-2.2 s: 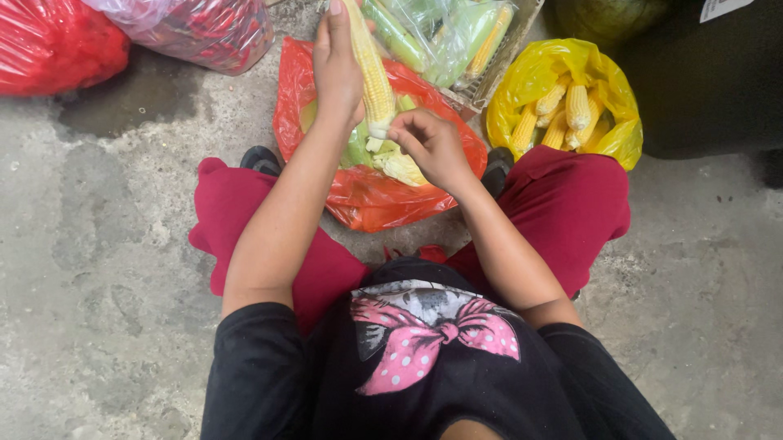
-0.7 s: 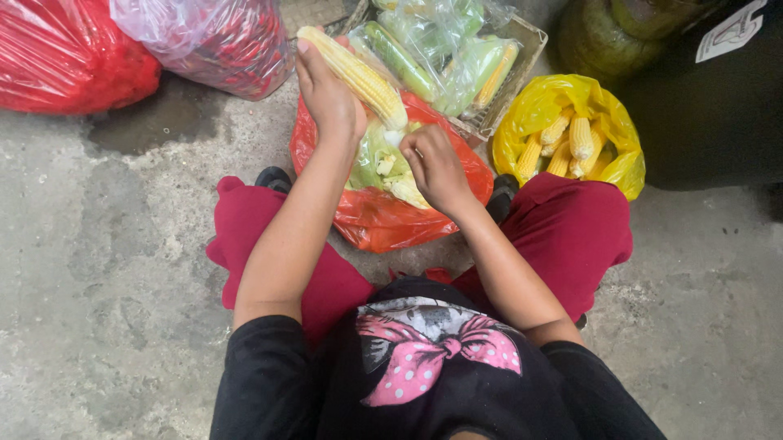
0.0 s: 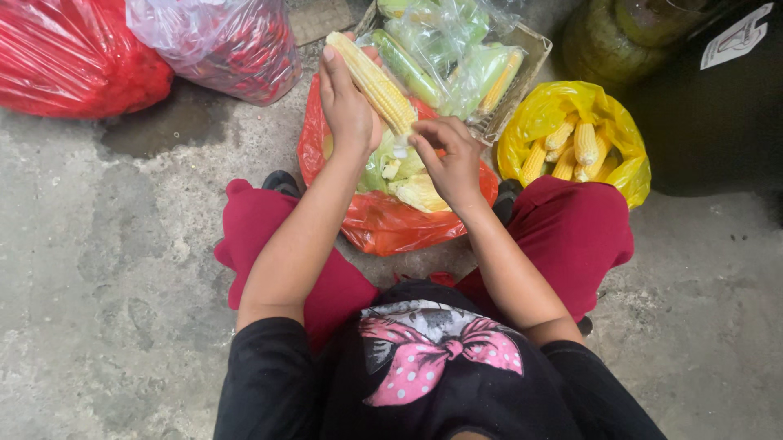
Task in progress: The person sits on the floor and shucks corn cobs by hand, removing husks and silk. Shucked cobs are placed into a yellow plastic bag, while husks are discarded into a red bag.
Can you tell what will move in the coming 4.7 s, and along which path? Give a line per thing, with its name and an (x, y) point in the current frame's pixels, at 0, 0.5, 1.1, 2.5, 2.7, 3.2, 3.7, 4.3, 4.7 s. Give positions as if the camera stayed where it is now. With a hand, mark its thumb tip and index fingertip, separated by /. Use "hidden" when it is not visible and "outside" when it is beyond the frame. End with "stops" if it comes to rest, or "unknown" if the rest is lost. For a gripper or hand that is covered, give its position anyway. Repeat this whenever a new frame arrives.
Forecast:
pale yellow corn cob: (373, 83) (348, 72) (378, 90) (380, 89) (379, 93) (372, 87) (368, 88) (383, 84) (368, 77)
left hand: (326, 56)/(348, 37) (290, 48)/(308, 26) (321, 61)/(336, 50) (328, 46)/(360, 45) (323, 46)/(355, 48) (306, 39)/(345, 41) (296, 38)/(339, 43) (343, 36)/(354, 29) (341, 29)/(344, 20)
right hand: (413, 137)/(417, 127) (406, 158)/(409, 151) (415, 138)/(422, 135) (417, 139)/(422, 128) (424, 134)/(427, 130) (429, 136)/(426, 130) (428, 135)/(422, 130) (423, 137)/(429, 126) (448, 126)/(445, 117)

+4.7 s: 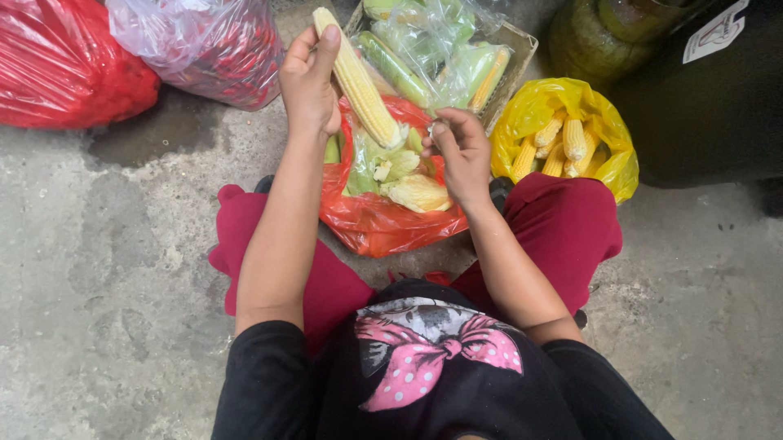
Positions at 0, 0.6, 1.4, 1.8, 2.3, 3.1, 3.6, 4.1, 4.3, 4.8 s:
pale yellow corn cob: (357, 81) (382, 80) (373, 75) (379, 80) (346, 72) (364, 89) (357, 95) (380, 108) (381, 107) (439, 100)
left hand: (329, 34)/(332, 25) (371, 59)/(354, 19) (355, 54)/(343, 13) (365, 62)/(355, 22) (314, 52)/(311, 10) (315, 63)/(334, 54) (300, 59)/(322, 46) (369, 75)/(363, 75) (376, 80)/(367, 78) (331, 58)/(332, 70)
right hand: (438, 127)/(435, 118) (413, 142)/(425, 132) (412, 138)/(420, 117) (407, 139)/(415, 136) (399, 156)/(401, 141) (420, 129)/(416, 132) (416, 133)/(413, 148) (401, 145)/(404, 117) (406, 147)/(412, 126) (439, 147)/(454, 118)

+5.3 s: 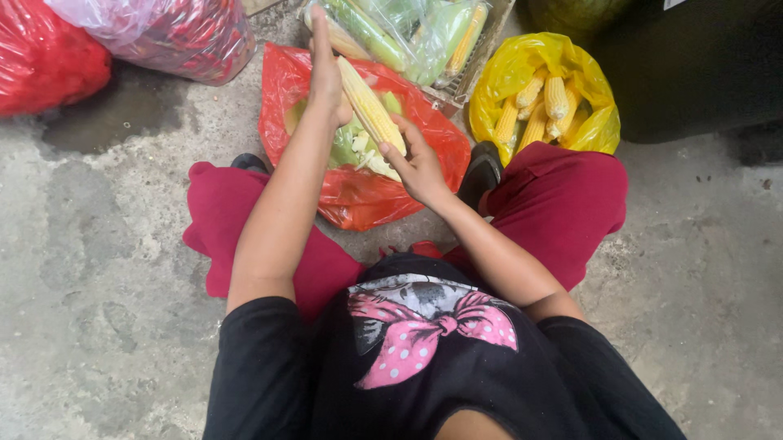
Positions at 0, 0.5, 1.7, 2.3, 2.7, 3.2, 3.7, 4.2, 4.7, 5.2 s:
pale yellow corn cob: (369, 106) (622, 108) (577, 105) hidden hidden hidden hidden hidden hidden hidden
plump golden corn cob: hidden hidden hidden hidden hidden (304, 140) (300, 122) (313, 134) (320, 145) (314, 137)
corn cob in partly open husk: hidden hidden hidden hidden hidden (341, 145) (341, 145) (341, 145) (350, 146) (346, 129)
yellow plastic bag: (544, 98) (544, 98) (557, 123) (577, 122) (552, 123) (539, 121) stops
clear plastic wrapper: hidden hidden (342, 137) (342, 137) (342, 137) (342, 137) (326, 120) (344, 131) (349, 124) (339, 127)
left hand: (321, 24)/(321, 32) (350, 56)/(341, 49) (504, 127)/(494, 118) (508, 94)/(510, 85) (491, 98)/(492, 88) (317, 177)/(305, 176) (318, 137)/(312, 127) (320, 123)/(322, 113) (323, 112)/(318, 109) (327, 110)/(307, 115)
right hand: (388, 141)/(393, 113) (688, 133)/(667, 111) (587, 132)/(624, 127) (638, 175)/(641, 176) (609, 173)/(605, 176) (538, 77)/(534, 58) (329, 127)/(342, 109) (364, 117)/(357, 123) (376, 98)/(365, 113) (335, 167)/(336, 124)

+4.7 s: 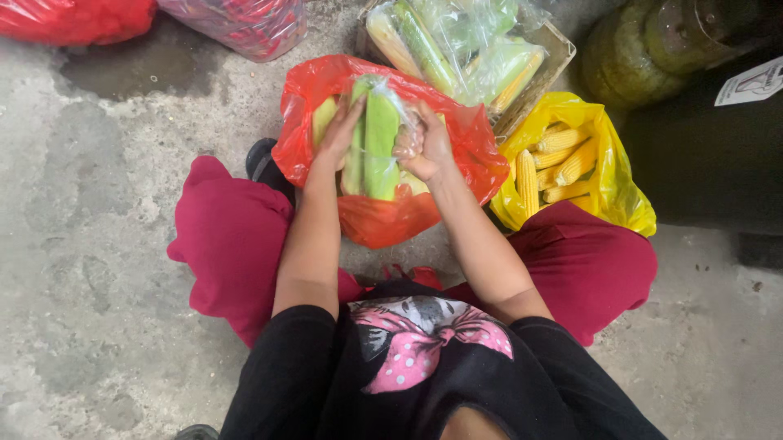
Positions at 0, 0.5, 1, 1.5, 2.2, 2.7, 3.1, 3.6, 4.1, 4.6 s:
plump golden corn cob: (355, 137) (356, 129) (361, 125) (353, 125) (396, 133) (396, 133) (396, 133) (396, 133) (396, 133) (381, 136)
corn cob in partly open husk: (382, 144) (389, 128) (393, 125) (386, 130) (410, 158) stops
clear plastic wrapper: (385, 122) (378, 123) (378, 118) (380, 118) (398, 128) (379, 104) (374, 85) (413, 108) (565, 62) (512, 82)
left hand: (361, 103)/(353, 98) (368, 102)/(342, 101) (358, 90)/(345, 106) (331, 65)/(358, 79) (399, 136)/(397, 138) (351, 74)/(351, 80) (339, 63)/(355, 67) (401, 68)/(419, 82) (380, 90)/(370, 81) (379, 156)/(353, 134)
right hand: (421, 103)/(407, 116) (364, 164)/(376, 120) (371, 173)/(382, 173) (413, 169)/(421, 172) (399, 176)/(413, 163) (399, 174)/(406, 161) (403, 166)/(407, 155) (399, 154)/(440, 98) (542, 52)/(570, 41) (521, 82)/(536, 64)

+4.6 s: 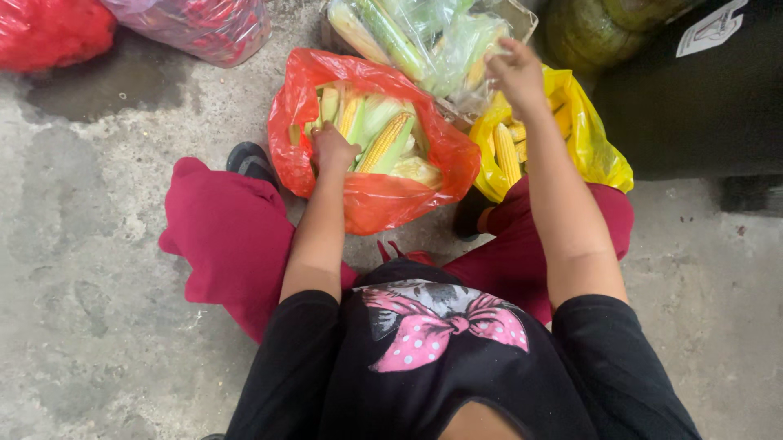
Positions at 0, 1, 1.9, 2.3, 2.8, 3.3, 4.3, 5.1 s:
plump golden corn cob: (349, 126) (329, 149) (398, 120) (389, 131) (400, 129) (390, 130) (376, 156) (369, 141)
bunch of green corn husk: hidden hidden (385, 122) (393, 141) (395, 149) (391, 137) (391, 107) (409, 157)
left hand: (357, 150)/(329, 130) (353, 143)/(329, 120) (362, 70)/(366, 73) (367, 72)/(376, 71) (363, 75)/(381, 88) (353, 72)/(375, 76) (362, 62)/(334, 34) (315, 31)/(310, 27)
right hand: (487, 57)/(500, 38) (387, 136)/(380, 140) (410, 62)/(402, 46) (395, 77)/(396, 67) (411, 73)/(407, 83) (397, 71)/(390, 82) (379, 90)/(386, 85) (415, 184)/(427, 188)

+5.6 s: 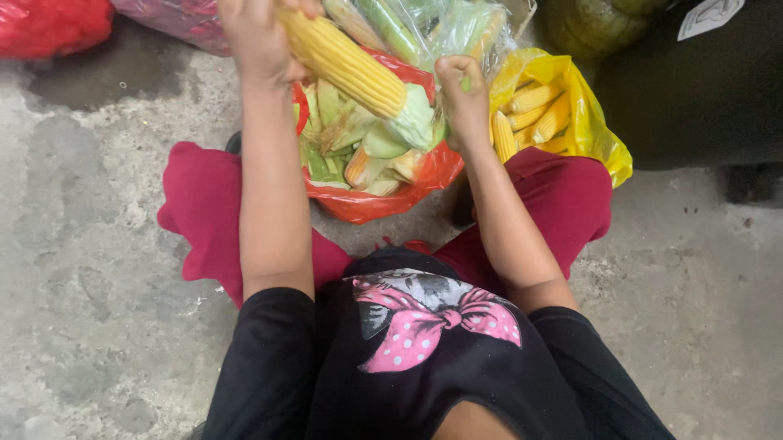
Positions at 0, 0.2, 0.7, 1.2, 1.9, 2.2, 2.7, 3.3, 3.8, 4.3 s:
plump golden corn cob: (369, 81) (369, 80) (381, 103) (460, 120) (268, 72) (319, 114) (288, 71) (304, 91) (384, 97) (381, 49)
open red plastic bag: (367, 134) (367, 134) (367, 134) (367, 134) (367, 134) (367, 134) (362, 119) (356, 122) (345, 135) (345, 135)
bunch of green corn husk: (404, 156) (403, 158) (379, 194) (387, 190) (373, 174) (348, 94) (375, 52) (347, 108) stops
right hand: (441, 72)/(441, 67) (402, 138)/(395, 95) (364, 183)/(363, 140) (363, 156)/(369, 133) (366, 164)/(388, 160) (332, 119)/(352, 111) (349, 82)/(357, 66) (389, 49)/(390, 43) (404, 143)/(384, 114) (391, 125)/(420, 67)

